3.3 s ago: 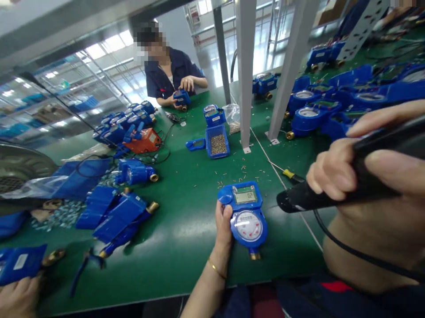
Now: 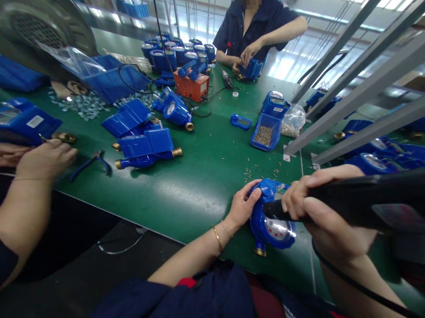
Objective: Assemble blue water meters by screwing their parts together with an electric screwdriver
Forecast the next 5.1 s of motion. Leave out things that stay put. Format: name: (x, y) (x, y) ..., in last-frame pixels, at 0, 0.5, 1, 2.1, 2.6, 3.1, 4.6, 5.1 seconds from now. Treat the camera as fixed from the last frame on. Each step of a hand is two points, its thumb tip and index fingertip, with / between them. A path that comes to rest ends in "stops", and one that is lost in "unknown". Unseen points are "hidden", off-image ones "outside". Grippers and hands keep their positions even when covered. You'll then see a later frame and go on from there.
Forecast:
blue water meter with brass fittings: (271, 221) (275, 223) (276, 221) (277, 220) (275, 221) (277, 215) (272, 217) (253, 207)
black corded electric screwdriver: (352, 201) (343, 212) (334, 221) hidden (312, 200) (322, 215) stops
blue plastic display cover frame: (271, 189) (276, 195) (277, 197) (276, 197) (274, 197) (277, 194) (308, 198) (283, 186)
left hand: (259, 189)/(262, 182) (255, 188)/(260, 188) (256, 190)/(259, 190) (258, 192)/(255, 189) (275, 216)/(261, 202) (254, 207)/(254, 201) (267, 210)/(254, 198) (255, 204)/(247, 193)

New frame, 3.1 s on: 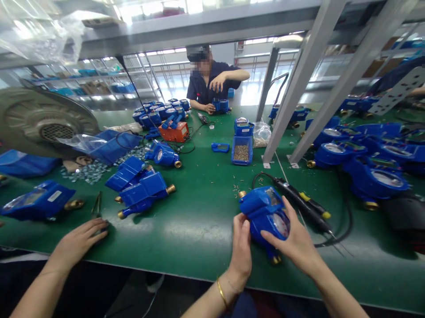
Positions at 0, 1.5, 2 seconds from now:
blue water meter with brass fittings: (267, 220) (262, 224) (243, 219)
blue plastic display cover frame: (261, 201) (282, 197) (261, 192)
left hand: (244, 219)/(246, 214) (249, 217)/(241, 211) (239, 215)/(235, 208)
right hand: (262, 228)/(282, 198) (281, 219)/(263, 210) (267, 210)/(259, 214)

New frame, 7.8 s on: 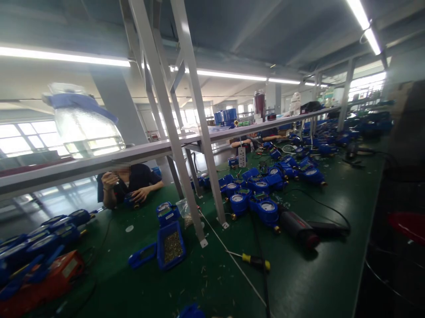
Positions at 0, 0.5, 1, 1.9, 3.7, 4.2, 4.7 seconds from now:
black corded electric screwdriver: hidden hidden (282, 266) outside outside outside (199, 309)

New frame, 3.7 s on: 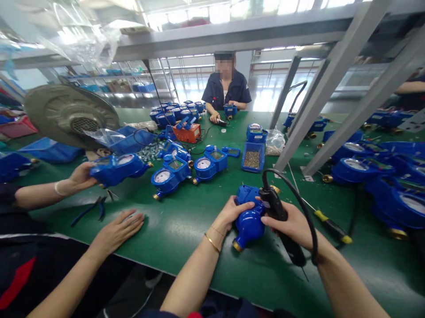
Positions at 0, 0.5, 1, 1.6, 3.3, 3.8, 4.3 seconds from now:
blue water meter with brass fittings: (250, 216) (273, 234) (274, 235) (275, 236) (268, 233) stops
black corded electric screwdriver: (282, 226) (298, 216) (321, 200) (316, 203) (314, 246) (310, 235) (307, 234)
left hand: (255, 202)/(245, 199) (272, 219)/(257, 209) unknown

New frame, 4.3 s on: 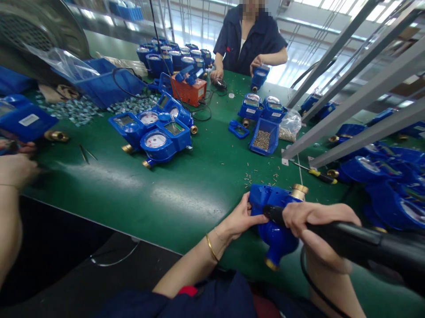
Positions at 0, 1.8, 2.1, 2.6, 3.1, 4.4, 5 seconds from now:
blue water meter with brass fittings: (276, 224) (266, 203) (278, 218) (261, 210) (240, 207) (241, 203) (242, 208)
black corded electric screwdriver: (345, 241) (346, 193) (345, 209) stops
left hand: (273, 220)/(259, 193) (266, 198)/(248, 182) (283, 202)/(263, 189) (280, 203)/(259, 192) (227, 177)/(238, 183) (241, 194)/(228, 162) (246, 203)/(227, 160)
right hand: (296, 231)/(311, 225) (338, 187)/(347, 185) (309, 200)/(299, 216) (259, 225)/(264, 206) (264, 212)/(260, 193) (251, 194)/(261, 167) (245, 199)/(253, 174)

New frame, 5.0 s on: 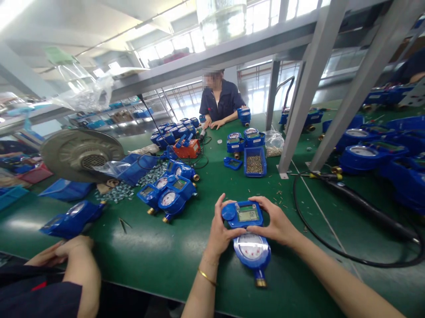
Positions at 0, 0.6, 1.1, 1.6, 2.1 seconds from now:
blue water meter with brass fittings: (248, 237) (253, 242) (259, 245) (261, 243) (264, 239)
blue plastic display cover frame: (243, 213) (248, 222) (257, 231) (296, 213) (340, 192)
left hand: (247, 231)/(224, 196) (252, 244)/(235, 205) (265, 259)/(249, 219) unknown
right hand: (248, 227)/(249, 201) (254, 235)/(254, 204) (264, 251)/(258, 214) unknown

